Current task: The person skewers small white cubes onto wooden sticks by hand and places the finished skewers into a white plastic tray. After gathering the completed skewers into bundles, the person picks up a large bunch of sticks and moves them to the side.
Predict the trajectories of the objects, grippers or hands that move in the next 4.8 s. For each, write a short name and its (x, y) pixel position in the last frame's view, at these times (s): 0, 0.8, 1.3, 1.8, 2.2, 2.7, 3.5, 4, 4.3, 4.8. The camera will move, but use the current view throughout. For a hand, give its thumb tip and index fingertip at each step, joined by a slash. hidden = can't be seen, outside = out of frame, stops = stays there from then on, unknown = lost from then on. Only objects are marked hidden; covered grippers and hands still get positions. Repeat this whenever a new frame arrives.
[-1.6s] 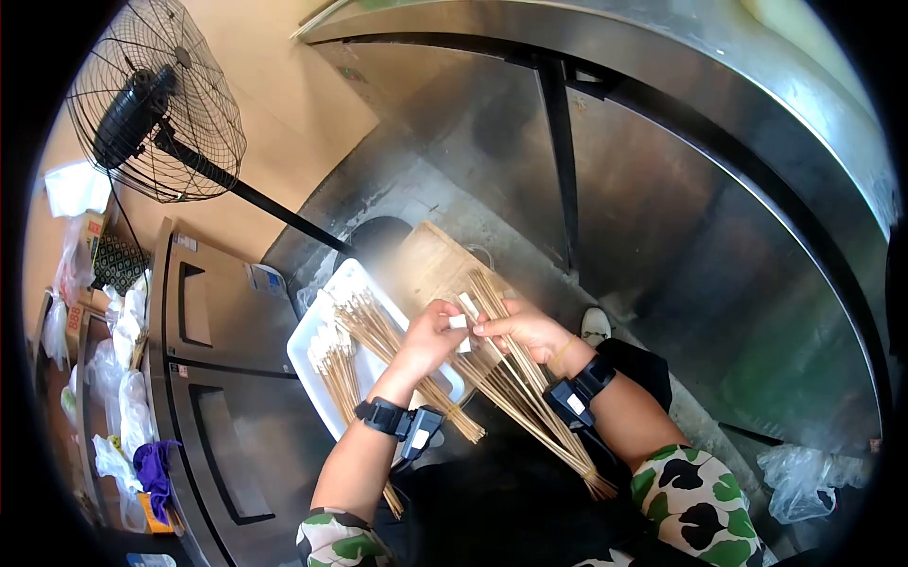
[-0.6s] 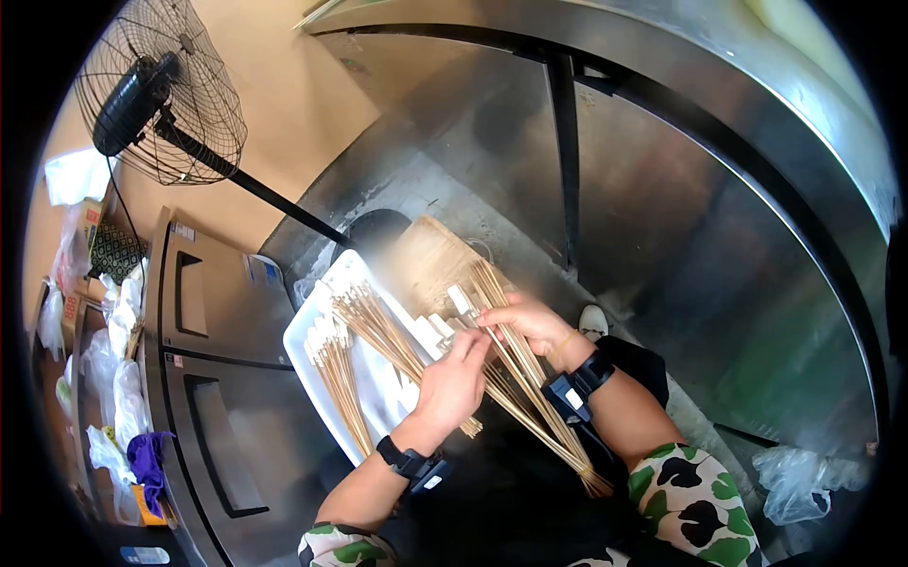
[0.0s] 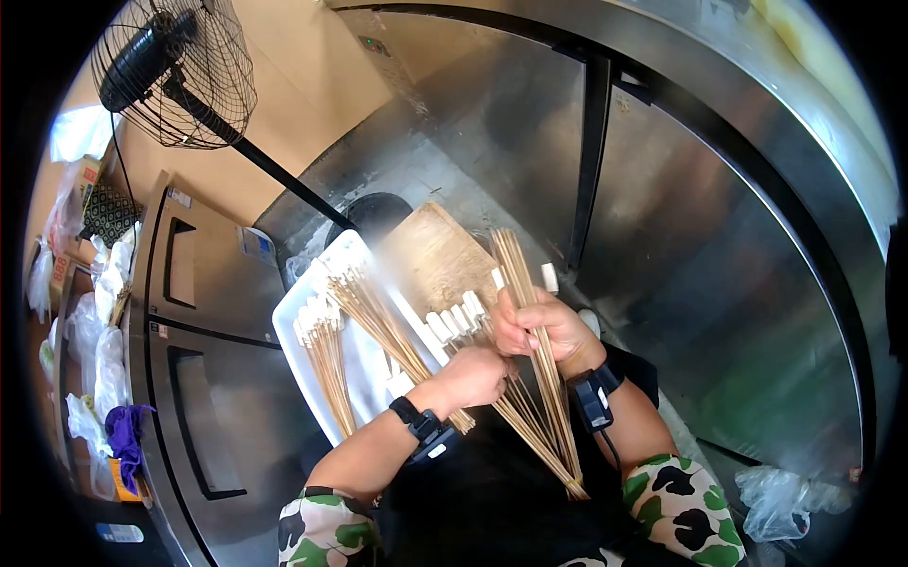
large bundle of wooden skewers: (546, 371) (508, 385) (484, 364) (524, 365) (512, 384) (512, 384) (512, 383) (513, 384) (518, 386) (507, 409)
small white cube: hidden hidden hidden hidden (413, 291) (412, 277) (421, 282) (436, 294) (463, 294) hidden
left hand: (497, 378)/(513, 373) (452, 360)/(464, 345) (538, 350)/(562, 347) (487, 300)/(496, 294) (406, 282)/(408, 271) (402, 266)/(405, 256) (416, 274)/(417, 263) (434, 289)/(432, 275) (461, 364)/(458, 339) (509, 365)/(511, 353)
right hand: (507, 315)/(506, 315) (450, 349)/(445, 342) (449, 349)/(459, 323) (476, 321)/(473, 310) (460, 329)/(461, 327) (456, 333)/(457, 330) (454, 332)/(458, 329) (458, 330)/(462, 326) (468, 319)/(470, 315) (475, 338)/(479, 327)

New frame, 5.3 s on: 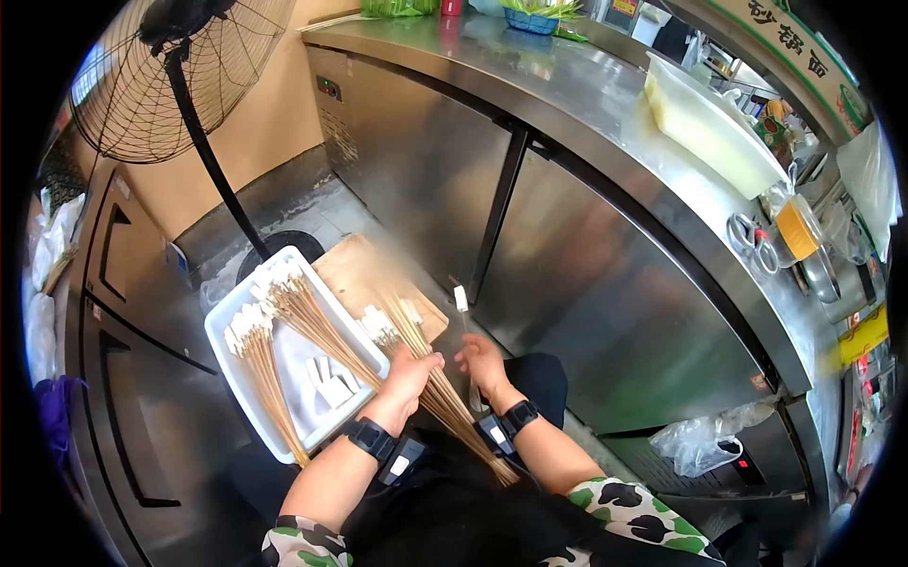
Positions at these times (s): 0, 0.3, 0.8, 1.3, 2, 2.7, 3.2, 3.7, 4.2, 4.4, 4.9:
large bundle of wooden skewers: (440, 390) (439, 381) (431, 369) (426, 369) (429, 368) (432, 364) (434, 362) (434, 363) (436, 363) (434, 364) (431, 368)
small white cube: hidden hidden hidden hidden hidden (334, 289) (339, 280) (344, 279) (360, 288) stops
left hand: (440, 356)/(434, 349) (433, 346)/(427, 340) (429, 343)/(427, 332) (315, 353)/(314, 342) (312, 356)/(298, 350) (328, 282)/(325, 277) (336, 272)/(332, 266) (341, 271)/(339, 263) (357, 280)/(356, 277) (362, 286)/(362, 283) (325, 358)/(321, 354)
right hand: (460, 350)/(457, 340) (422, 348)/(413, 342) (401, 322)/(400, 321) (387, 312)/(382, 315) (385, 322)/(383, 322) (388, 319)/(388, 322) (389, 319)/(388, 321) (388, 320)/(389, 322) (391, 317)/(394, 318) stops

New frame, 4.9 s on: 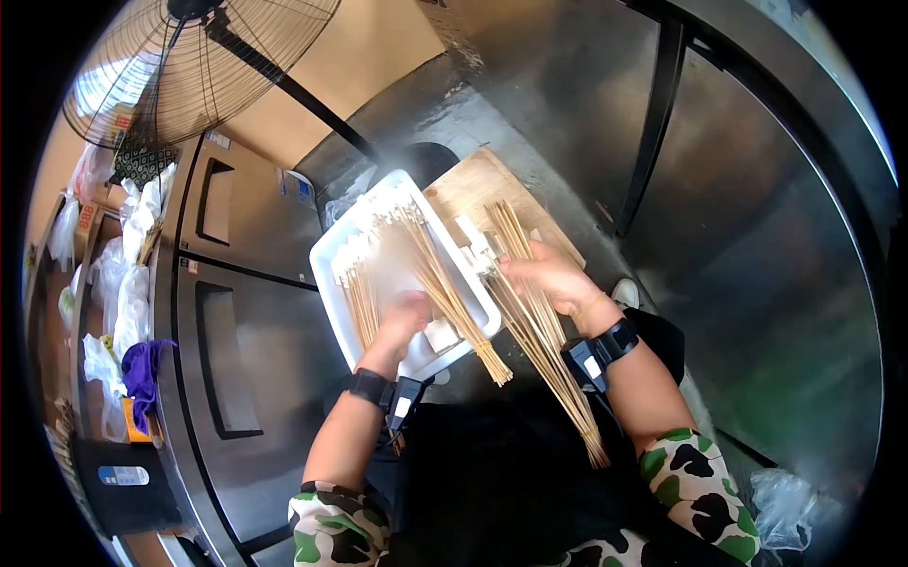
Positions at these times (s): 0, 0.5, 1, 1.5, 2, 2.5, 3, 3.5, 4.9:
small white cube: hidden hidden (436, 238) (457, 209) (455, 206) (474, 209) (487, 226) (486, 240) hidden
left hand: (428, 301)/(425, 295) (440, 299)/(425, 287) (425, 233)/(429, 225) (444, 198)/(447, 197) (448, 193)/(447, 186) (472, 202)/(469, 192) (487, 221)/(482, 208) (420, 314)/(418, 302) (421, 218)/(428, 212)

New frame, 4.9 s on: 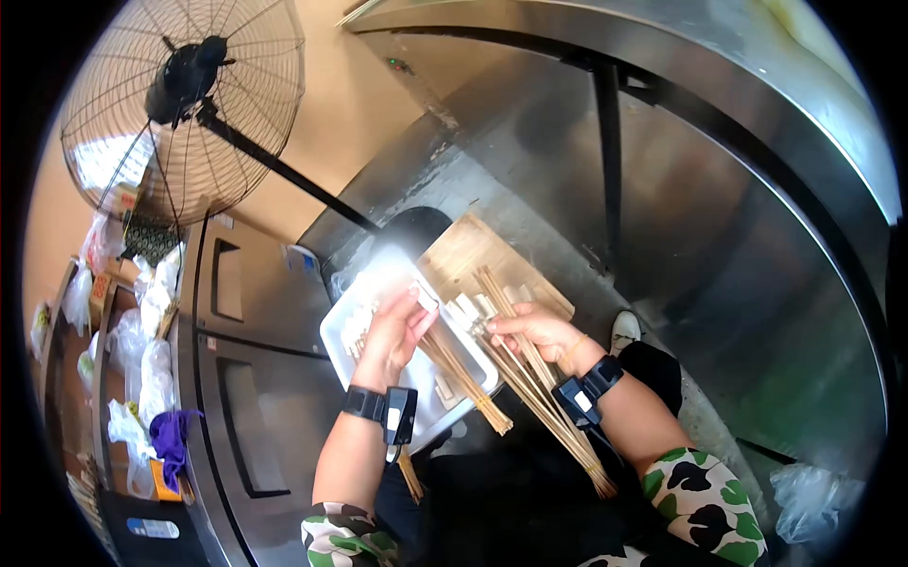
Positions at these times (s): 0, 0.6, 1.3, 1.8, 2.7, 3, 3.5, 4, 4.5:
small white cube: (424, 299) (444, 273) (471, 289) (486, 303) hidden hidden hidden hidden hidden
small white cube: hidden hidden hidden hidden (393, 332) (440, 277) (450, 272) (458, 276) (473, 287)
left hand: (412, 292)/(418, 285) (436, 267)/(438, 260) (468, 287)/(466, 274) (419, 364)/(415, 357) (386, 328)/(390, 316) (429, 270)/(431, 263) (445, 266)/(443, 258) (458, 274)/(452, 261) (467, 278)/(469, 270)

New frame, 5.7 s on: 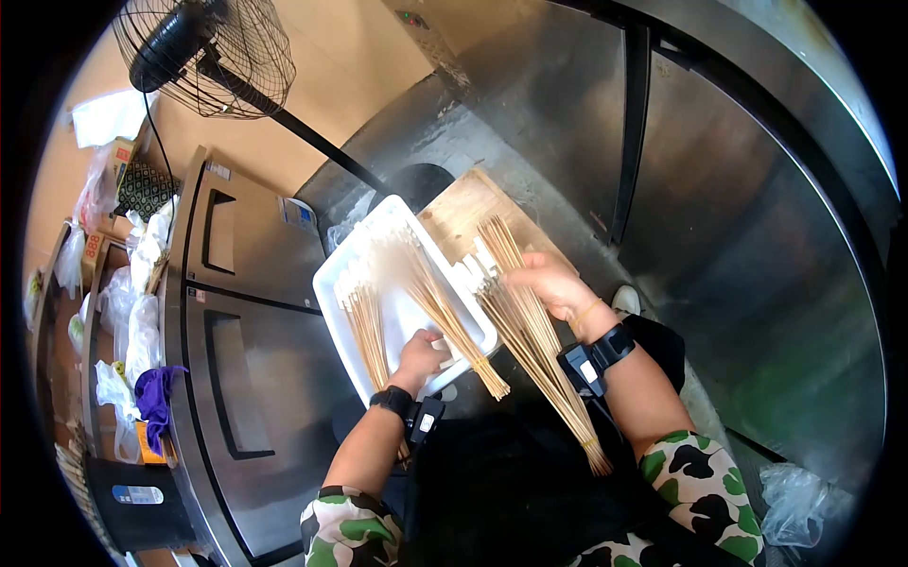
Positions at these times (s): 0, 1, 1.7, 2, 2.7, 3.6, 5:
small white cube: hidden (442, 245) (455, 225) (464, 229) (488, 245) hidden hidden
left hand: (449, 353)/(437, 343) (432, 239)/(438, 232) (447, 218)/(448, 208) (459, 224)/(458, 211) (451, 248)/(439, 226) (417, 331)/(409, 319) (450, 219)/(451, 205)

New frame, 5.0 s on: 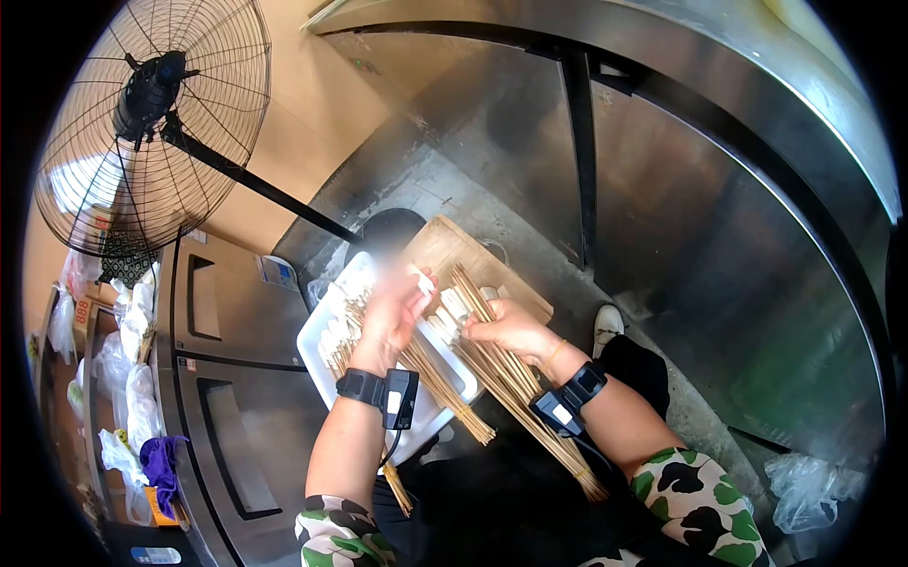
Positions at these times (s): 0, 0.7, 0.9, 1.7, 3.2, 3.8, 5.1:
small white cube: (421, 281) (446, 298) (447, 302) hidden hidden hidden hidden
small white cube: hidden hidden hidden hidden (417, 281) (432, 293) (441, 315)
left hand: (414, 277)/(414, 262) (445, 299)/(445, 282) (418, 311)/(408, 288) (444, 390)/(427, 377) (407, 275)/(411, 266) (426, 287)/(426, 277) (403, 383)/(397, 369)

